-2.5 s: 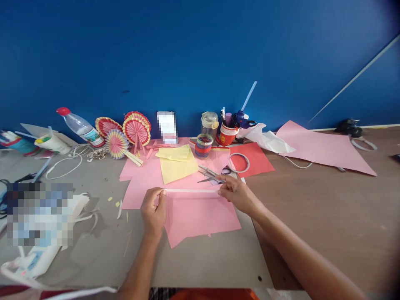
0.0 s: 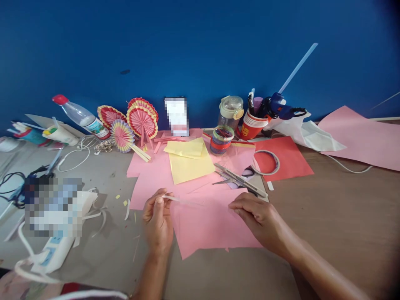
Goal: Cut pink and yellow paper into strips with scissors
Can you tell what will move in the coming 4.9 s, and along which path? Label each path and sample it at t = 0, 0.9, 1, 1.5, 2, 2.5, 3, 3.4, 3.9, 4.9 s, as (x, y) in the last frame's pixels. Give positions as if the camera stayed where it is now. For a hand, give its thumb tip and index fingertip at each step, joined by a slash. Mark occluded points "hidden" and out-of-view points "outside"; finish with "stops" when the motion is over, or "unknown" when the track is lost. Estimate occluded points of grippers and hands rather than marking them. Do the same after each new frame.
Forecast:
white double-sided tape strip: (195, 204) (211, 214) (211, 214) (207, 200) (208, 200) (207, 199) (210, 198) (209, 197) (207, 193) (207, 193)
left hand: (161, 197)/(162, 196) (183, 202)/(191, 199) (181, 200)/(187, 200) (176, 199)/(176, 195) (174, 199)/(179, 200) (174, 199)/(176, 198) unknown
right hand: (238, 207)/(229, 209) (241, 211)/(230, 213) (242, 211)/(231, 213) (241, 199)/(233, 195) (242, 199)/(236, 202) (240, 199)/(235, 202) (243, 195)/(240, 184) (242, 194)/(241, 179) (242, 190)/(244, 171) (238, 190)/(242, 172)

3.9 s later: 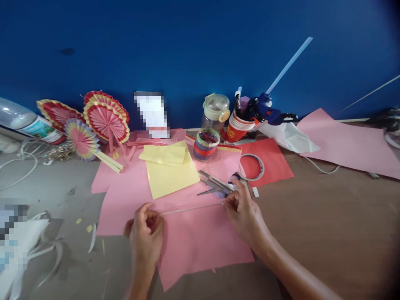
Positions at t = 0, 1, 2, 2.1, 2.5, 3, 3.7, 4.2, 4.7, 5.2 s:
white double-sided tape strip: (191, 208) (192, 208) (190, 206) (189, 206) (190, 206) (191, 206) (189, 207) (192, 213) (184, 221) (186, 227)
small pink paper sheet: (201, 238) (201, 238) (201, 238) (201, 238) (201, 238) (201, 238) (201, 238) (201, 238) (192, 243) (197, 243)
left hand: (159, 215)/(153, 204) (158, 216)/(156, 207) (158, 213)/(157, 207) (158, 214)/(156, 207) (158, 214)/(157, 207) (157, 215)/(156, 206) (153, 216)/(152, 211) (153, 223)/(154, 222) (144, 236)/(143, 228) (155, 232)/(153, 204)
right hand: (228, 202)/(230, 180) (225, 202)/(228, 181) (226, 199)/(225, 182) (226, 199)/(225, 182) (225, 200)/(225, 182) (228, 199)/(224, 184) (226, 198)/(226, 179) (239, 195)/(231, 186) (220, 210)/(207, 201) (228, 234)/(228, 232)

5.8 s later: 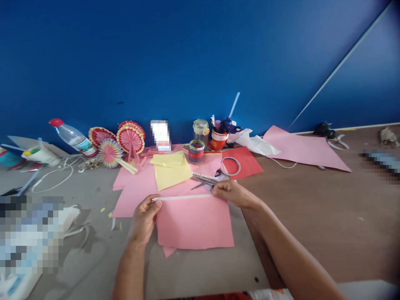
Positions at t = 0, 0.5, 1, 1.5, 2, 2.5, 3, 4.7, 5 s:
white double-sided tape strip: (183, 197) (183, 192) (191, 185) (188, 187) (193, 162) (193, 170) (190, 171) (192, 169) (199, 168)
small pink paper sheet: (194, 223) (190, 216) (200, 216) (194, 213) (181, 184) (180, 183) (179, 185) (182, 189) (188, 183)
yellow paper sheets: (172, 171) (172, 171) (172, 171) (172, 171) (172, 171) (172, 171) (172, 171) (172, 171) (99, 198)
left hand: (161, 200)/(160, 197) (166, 197)/(167, 195) (176, 180)/(177, 181) (171, 180)/(170, 183) (167, 182)/(172, 174) (174, 181)/(173, 178) (174, 183)/(174, 180) unknown
right hand: (212, 192)/(219, 198) (210, 186)/(204, 175) (188, 184)/(189, 189) (190, 192)/(197, 192) (188, 168)/(193, 174) (216, 183)/(212, 182) (222, 188)/(215, 174) (191, 178)/(193, 167) (196, 175)/(198, 165)

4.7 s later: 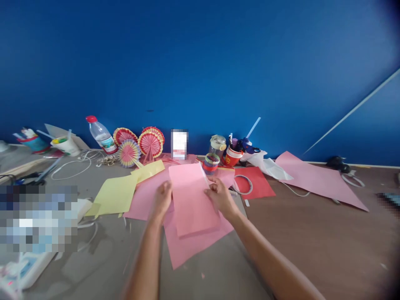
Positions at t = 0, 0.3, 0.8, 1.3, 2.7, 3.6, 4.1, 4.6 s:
white double-sided tape strip: (207, 181) (213, 181) (212, 180) (213, 181) (236, 170) (230, 166) (226, 163) (210, 177)
small pink paper sheet: (193, 198) (199, 193) (199, 192) (200, 193) (230, 188) (231, 178) (218, 181) (196, 194)
yellow paper sheets: (114, 195) (114, 193) (140, 162) (149, 166) (181, 179) (192, 173) (202, 174) (202, 174)
right hand: (206, 189)/(207, 179) (211, 187)/(212, 178) (212, 187)/(212, 178) (212, 188)/(212, 178) (236, 175)/(235, 163) (235, 161)/(235, 160) (222, 165)/(220, 154) (211, 186)/(210, 169)

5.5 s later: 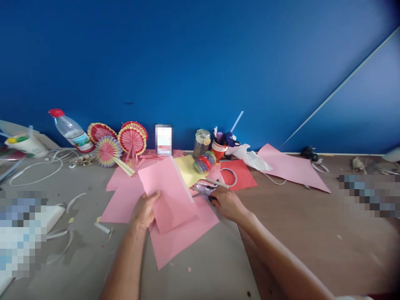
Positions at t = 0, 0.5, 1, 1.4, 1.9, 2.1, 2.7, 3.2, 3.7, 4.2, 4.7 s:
white double-sided tape strip: (183, 179) (180, 178) (181, 179) (180, 179) (178, 180) (174, 176) (174, 175) (174, 175) (174, 175) (179, 177) (186, 179)
black-handled scissors: (206, 194) (209, 197) (212, 190) (197, 182) (194, 188) (192, 192) (189, 193) (188, 193) (190, 192) (190, 190) (193, 184)

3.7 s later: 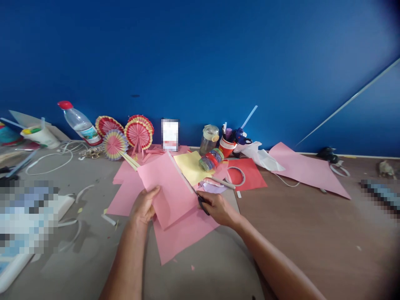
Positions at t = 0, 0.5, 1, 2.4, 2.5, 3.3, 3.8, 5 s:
white double-sided tape strip: (179, 172) (184, 174) (191, 176) (195, 178) (196, 178) (199, 180) (196, 179) (193, 179)
small pink paper sheet: (168, 188) (171, 191) (178, 193) (182, 196) (183, 196) (186, 198) (183, 196) (181, 195)
black-handled scissors: (198, 194) (198, 191) (198, 186) (200, 184) (200, 183) (202, 182) (205, 183) (202, 188)
left hand: (163, 187)/(161, 183) (167, 189)/(164, 185) (174, 190)/(172, 186) (176, 191)/(174, 187) (177, 191)/(175, 187) (179, 193)/(177, 189) (178, 191)/(175, 188) (175, 191)/(173, 187)
right hand: (204, 205)/(200, 207) (199, 201)/(199, 202) (203, 197)/(201, 199) (200, 194)/(200, 196) (200, 193)/(201, 196) (201, 191)/(195, 189) (204, 190)/(200, 191) (201, 195)/(197, 198)

